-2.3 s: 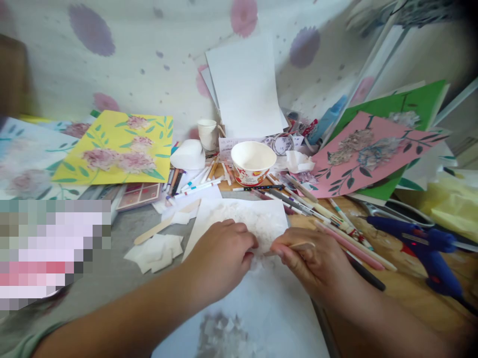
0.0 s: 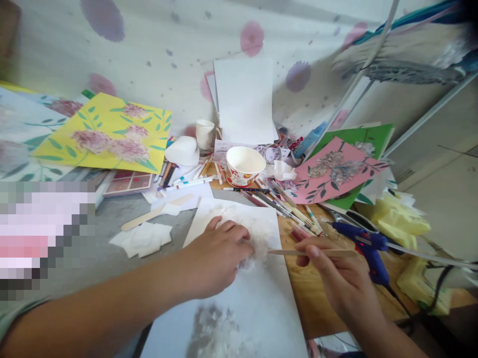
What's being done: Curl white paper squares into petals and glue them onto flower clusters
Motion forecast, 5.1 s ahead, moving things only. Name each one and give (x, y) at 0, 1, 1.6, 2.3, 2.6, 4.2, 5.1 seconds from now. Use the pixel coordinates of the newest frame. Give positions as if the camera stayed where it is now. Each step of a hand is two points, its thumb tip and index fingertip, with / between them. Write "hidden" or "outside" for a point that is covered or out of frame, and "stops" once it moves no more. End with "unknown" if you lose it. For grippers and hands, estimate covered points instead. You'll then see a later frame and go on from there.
wooden craft stick: (314, 253) hidden hidden (304, 307) (301, 282) hidden hidden
white sheet with paper flower clusters: (230, 283) (230, 283) (230, 283) (230, 287) (234, 280) (220, 246) hidden
left hand: (232, 266)/(250, 262) (238, 282)/(238, 296) (192, 293)/(199, 298) (147, 345)/(169, 336) (152, 345)/(175, 338) (178, 263)/(194, 218) unknown

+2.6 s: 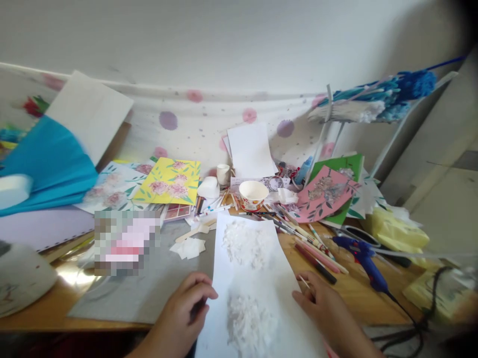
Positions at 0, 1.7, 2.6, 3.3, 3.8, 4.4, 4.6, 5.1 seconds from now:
wooden craft stick: (305, 283) hidden hidden (303, 270) (334, 257) (305, 265) (310, 247) (292, 214)
white sheet with paper flower clusters: (252, 281) (240, 251) hidden (171, 199) stops
paper bowl with red print: (253, 194) (253, 194) (250, 196) (277, 239) (305, 227) (275, 245) (281, 233) (280, 204)
small white paper scrap: hidden hidden (251, 253) (251, 253) (240, 232) (237, 224) (236, 228) (234, 227)
left hand: (203, 305)/(215, 302) (216, 252)/(222, 229) unknown
right hand: (297, 291)/(294, 282) (281, 248)/(275, 247) (256, 205)/(257, 200) (299, 261)/(291, 256) (320, 253)/(316, 248) (298, 264)/(290, 263) (297, 250)/(294, 250) (287, 215)/(289, 217)

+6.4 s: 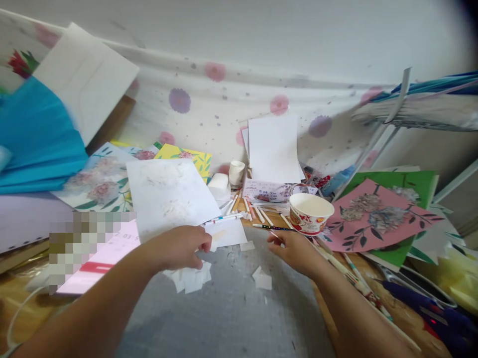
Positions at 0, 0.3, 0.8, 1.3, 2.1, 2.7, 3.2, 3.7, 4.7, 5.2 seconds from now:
wooden craft stick: (277, 238) (277, 241) (278, 238) (280, 234) (267, 246) (308, 241) (295, 237) (316, 260) (317, 268) (316, 267)
white paper square: hidden hidden hidden (233, 268) (243, 273) (245, 264) (251, 267) (258, 283) (255, 287) (254, 285)
left hand: (201, 265)/(206, 256) (199, 275)/(203, 266) (217, 257)/(214, 258) (234, 257)/(240, 253) (243, 283)/(242, 266) (254, 261)/(255, 272) (260, 268)/(257, 281) (267, 284)/(261, 291) (258, 290)/(252, 295) (258, 289)/(251, 295)
right hand: (267, 244)/(268, 242) (267, 244)/(267, 240) (244, 216)/(245, 210) (267, 241)/(265, 248) (245, 270)/(242, 250) (317, 234)/(287, 233) (289, 239)/(281, 247) (291, 270)/(289, 264) (284, 278)/(284, 280) (286, 277)/(285, 280)

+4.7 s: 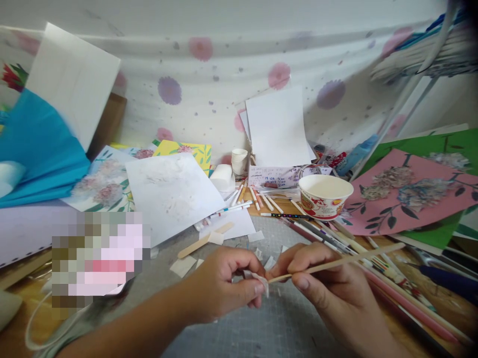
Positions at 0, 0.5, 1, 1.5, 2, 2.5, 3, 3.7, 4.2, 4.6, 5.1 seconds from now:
wooden craft stick: (336, 264) (335, 261) (335, 263) (335, 264) (333, 263) (334, 265) (333, 263) (344, 259) (344, 264) (340, 262) (340, 230)
white paper square: (262, 283) (261, 282) (261, 282) (261, 283) (261, 282) (260, 282) (260, 283) (264, 268) (265, 269) (262, 265) (263, 264)
left hand: (266, 288)/(260, 293) (266, 286)/(259, 293) (265, 287)/(258, 292) (265, 287)/(258, 292) (264, 287)/(259, 291) (263, 286)/(257, 292) (264, 288)/(258, 293) (266, 281)/(261, 288) (269, 279)/(263, 282) (260, 269)/(258, 276) (251, 267)/(251, 274)
right hand: (294, 276)/(294, 279) (297, 274)/(295, 278) (294, 275)/(293, 279) (294, 276)/(292, 280) (291, 274)/(288, 281) (290, 280)/(286, 275) (290, 271)/(288, 281) (299, 266)/(297, 268) (293, 270)/(292, 275) (288, 264)/(285, 268) (315, 229)/(316, 233)

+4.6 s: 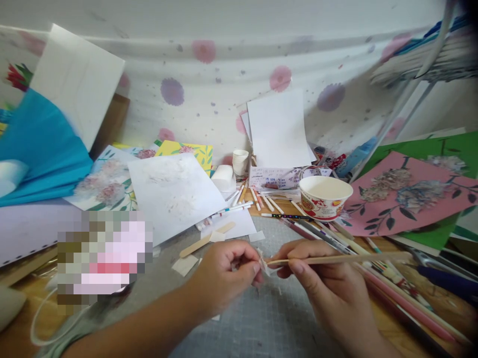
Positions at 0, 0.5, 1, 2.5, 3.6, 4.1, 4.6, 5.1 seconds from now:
wooden craft stick: (340, 260) (340, 230) (334, 242) (342, 230) (346, 265) (346, 262) (350, 262) (348, 276)
white paper square: (264, 264) (265, 263) (269, 262) (266, 266) (262, 272) (263, 274) (262, 264) (264, 267)
left hand: (262, 268)/(260, 274) (253, 265)/(252, 273) (273, 274)/(270, 246) (272, 271)/(271, 251) (270, 274)/(261, 275) (270, 275)/(262, 276) (257, 259)/(253, 256) (269, 268)/(259, 279)
right hand: (290, 262)/(287, 265) (316, 229)/(316, 232) (304, 244)/(305, 246) (305, 238)/(305, 244) (299, 268)/(297, 275) (300, 269)/(297, 277) (296, 263)/(295, 269) (288, 270)/(285, 269)

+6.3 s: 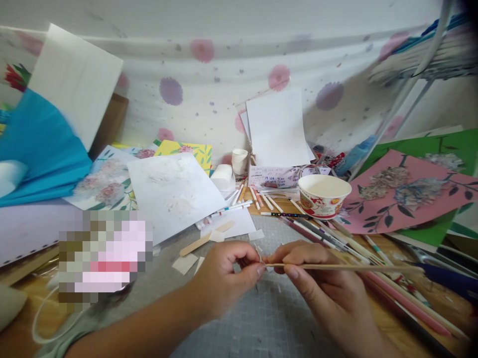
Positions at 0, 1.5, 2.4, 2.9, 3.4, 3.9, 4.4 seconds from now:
wooden craft stick: (344, 267) (315, 246) (305, 235) (308, 244) (311, 229) (306, 231) (307, 233)
white paper square: (261, 261) (262, 260) (253, 248) (261, 259) (256, 254) stops
left hand: (263, 267)/(258, 279) (263, 261)/(256, 272) (254, 251)/(251, 262) (261, 261)/(257, 272) (249, 259)/(249, 268) (243, 259)/(253, 251) (248, 259)/(255, 259)
right hand: (287, 266)/(285, 269) (279, 254)/(278, 258) (281, 247)/(281, 252) (277, 251)/(277, 256) (283, 233)/(284, 238) (292, 246)/(289, 248) (288, 241)/(287, 248)

